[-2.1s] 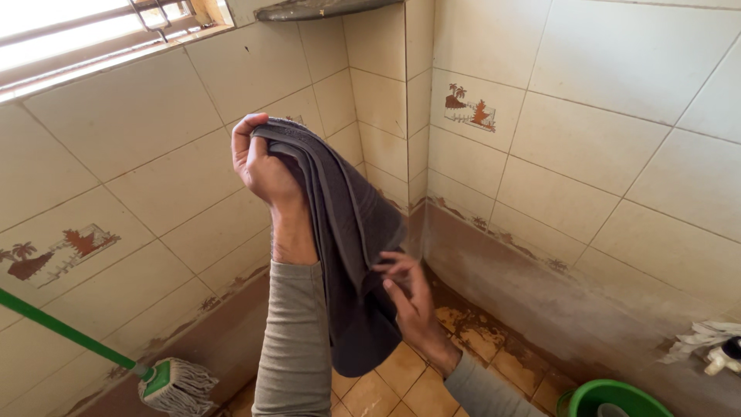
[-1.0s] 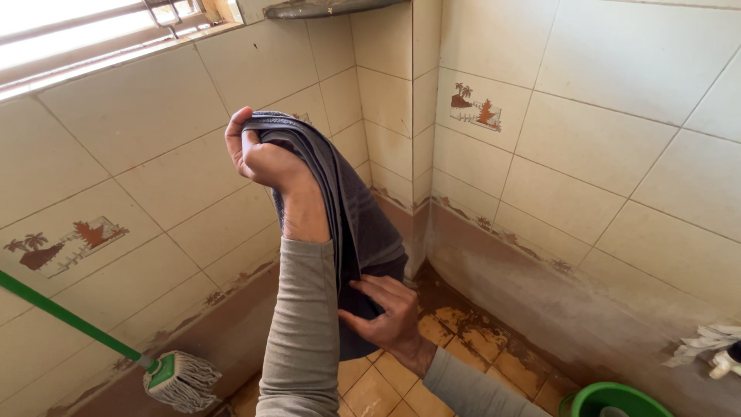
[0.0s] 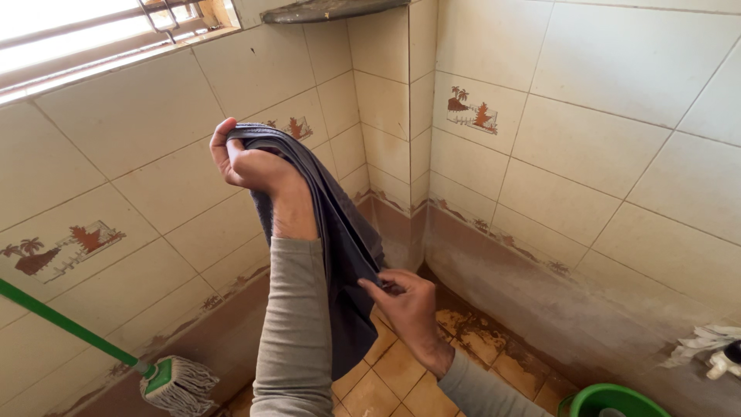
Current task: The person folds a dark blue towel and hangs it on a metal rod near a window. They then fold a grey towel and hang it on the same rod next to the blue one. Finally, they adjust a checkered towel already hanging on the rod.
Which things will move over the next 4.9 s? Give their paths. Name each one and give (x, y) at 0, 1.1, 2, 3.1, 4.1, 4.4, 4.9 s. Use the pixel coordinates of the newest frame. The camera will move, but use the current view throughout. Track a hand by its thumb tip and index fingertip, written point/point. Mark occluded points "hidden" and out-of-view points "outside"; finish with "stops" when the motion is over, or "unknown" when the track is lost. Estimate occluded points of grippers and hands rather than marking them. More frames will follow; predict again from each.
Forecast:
grey towel: (345, 249) (400, 262) (436, 257) (439, 262) (422, 285) stops
left hand: (234, 141)/(231, 123) (373, 138)/(381, 125) (447, 234)/(411, 157) (425, 231)/(406, 234) (350, 212)/(342, 221) (367, 216)/(364, 217) (383, 216)/(385, 205)
right hand: (364, 284)/(371, 279) (378, 232)/(400, 222) (479, 189)/(469, 190) (474, 202)/(470, 214) (491, 198)/(489, 202) (464, 207)/(473, 198) (438, 231)/(434, 225)

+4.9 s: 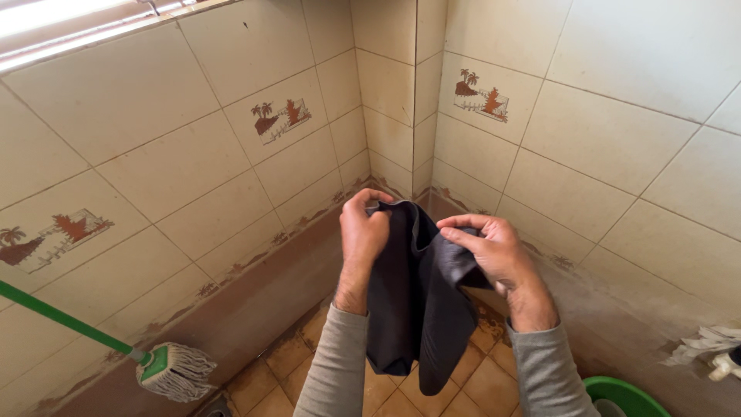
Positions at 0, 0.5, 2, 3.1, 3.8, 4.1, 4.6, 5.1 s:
grey towel: (425, 290) (425, 302) (414, 302) (421, 313) (402, 287) (396, 265) (437, 265) (437, 300)
left hand: (385, 213)/(387, 200) (417, 213)/(417, 192) (368, 206)/(357, 179) (372, 237)/(368, 232) (363, 228)/(362, 219) (349, 201)/(348, 190) (352, 236)/(350, 219) (355, 259)/(348, 240)
right hand: (445, 231)/(440, 224) (436, 243)/(431, 211) (430, 264)/(436, 258) (539, 240)/(508, 229) (514, 231)/(505, 233) (486, 229)/(499, 206) (507, 191)/(523, 188) (523, 186)/(537, 179)

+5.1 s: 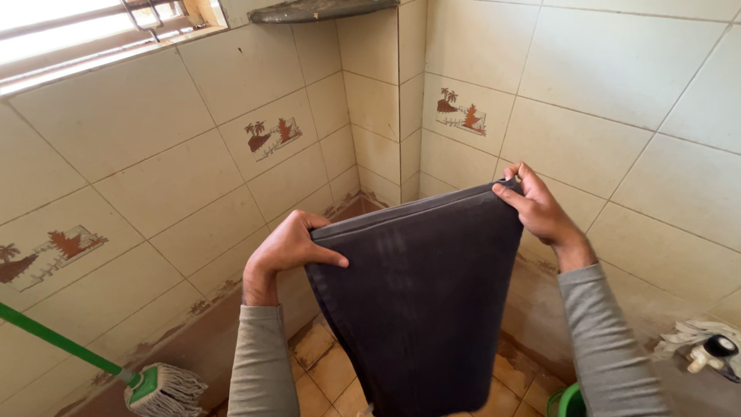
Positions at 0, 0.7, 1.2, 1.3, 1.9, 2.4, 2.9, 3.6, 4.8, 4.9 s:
grey towel: (423, 295) (413, 278) (420, 264) (418, 265) (420, 287) (423, 293) (420, 268) (434, 255) (553, 95) (561, 113)
left hand: (344, 258)/(338, 242) (341, 218)/(335, 213) (383, 196)/(369, 201) (384, 198)/(371, 203) (371, 217)/(369, 194) (378, 226)/(373, 212) (398, 209)/(383, 206) (434, 224)/(421, 180) (487, 99)/(510, 24) (504, 80)/(521, 12)
right hand: (496, 188)/(509, 181) (498, 228)/(496, 216) (458, 191)/(459, 184) (449, 197)/(449, 189) (510, 170)/(507, 166) (509, 235)/(495, 196) (454, 223)/(453, 203) (441, 199)/(448, 172) (438, 104)/(485, 46) (445, 103)/(491, 46)

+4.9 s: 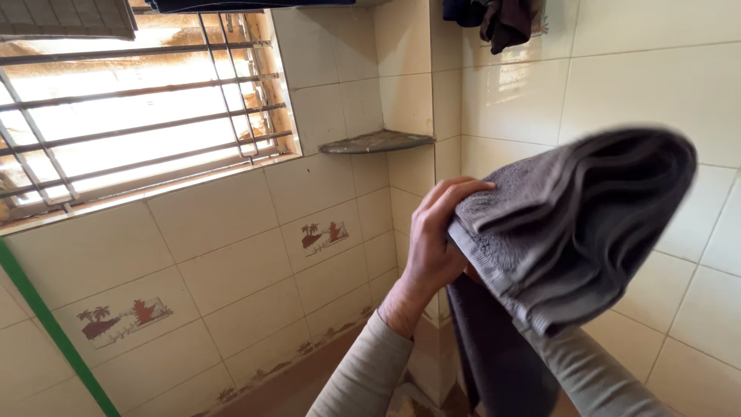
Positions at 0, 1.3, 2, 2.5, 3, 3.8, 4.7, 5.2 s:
grey towel: (544, 249) (560, 119) outside outside outside outside outside outside
dark blue towel: (243, 5) (243, 5) (243, 5) (243, 5) outside outside outside outside
left hand: (483, 225)/(487, 185) (540, 125)/outside outside outside outside outside outside outside
right hand: (457, 231)/(493, 191) (467, 103)/(493, 63) outside outside outside outside outside outside

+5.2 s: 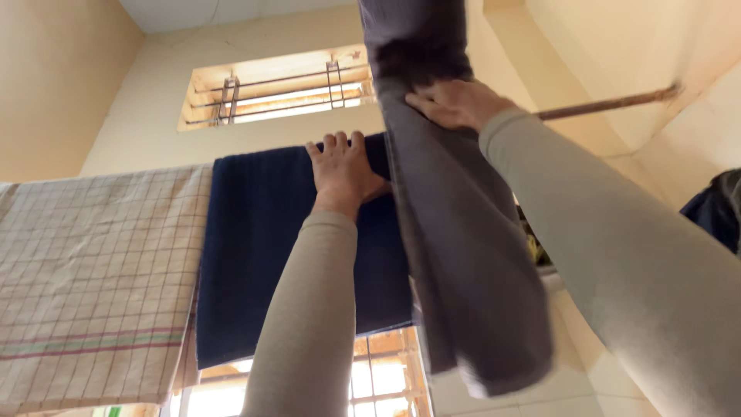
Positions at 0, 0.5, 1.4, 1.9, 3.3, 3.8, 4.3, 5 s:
grey towel: (457, 197) (486, 221) (470, 225) (477, 239) (518, 227) (534, 212) (500, 206) (533, 220)
dark blue towel: (295, 243) (292, 238) (285, 236) (312, 230) stops
left hand: (391, 183)/(355, 132) (366, 166)/(352, 130) (389, 138)/(373, 128) (420, 148)/(378, 123) (432, 146)/(384, 124) (428, 118)/(411, 106) (403, 101)/(394, 89) (433, 139)/(438, 108)
right hand: (414, 96)/(416, 82) (435, 119)/(462, 112) (460, 97)/(464, 106) (424, 146)/(409, 101) (505, 108)/(510, 87) (555, 84)/(543, 71) unknown

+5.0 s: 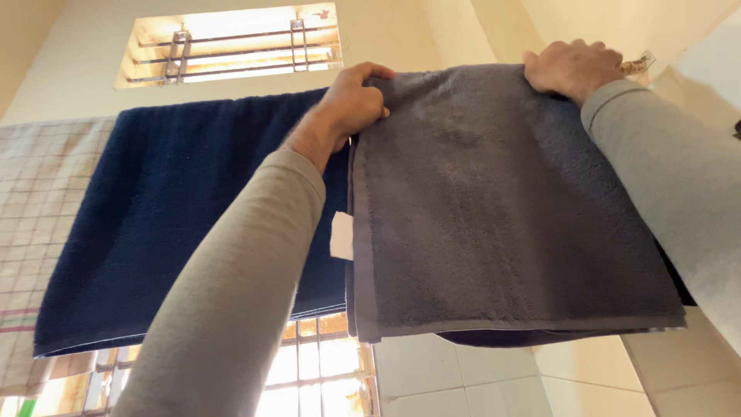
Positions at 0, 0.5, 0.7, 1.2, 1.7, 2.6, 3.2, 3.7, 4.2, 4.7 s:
grey towel: (492, 203) (502, 203) (500, 197) (509, 204) (497, 210) (519, 203) (517, 215) (507, 191) (514, 206) (522, 200)
left hand: (380, 108)/(389, 71) (375, 105)/(372, 74) (381, 99)/(385, 70) (368, 106)/(346, 113) (383, 127)/(394, 138) (445, 385)/(452, 368) (388, 121)/(351, 113) (406, 108)/(408, 100) (416, 116)/(397, 114) (409, 120)/(385, 104)
right hand: (527, 56)/(552, 66) (545, 69)/(535, 76) (547, 62)/(539, 61) (564, 70)/(558, 75) (582, 104)/(556, 110) (622, 117)/(606, 129) (552, 99)/(569, 69) (562, 83)/(565, 96) (503, 99)/(524, 92) (541, 91)/(554, 73)

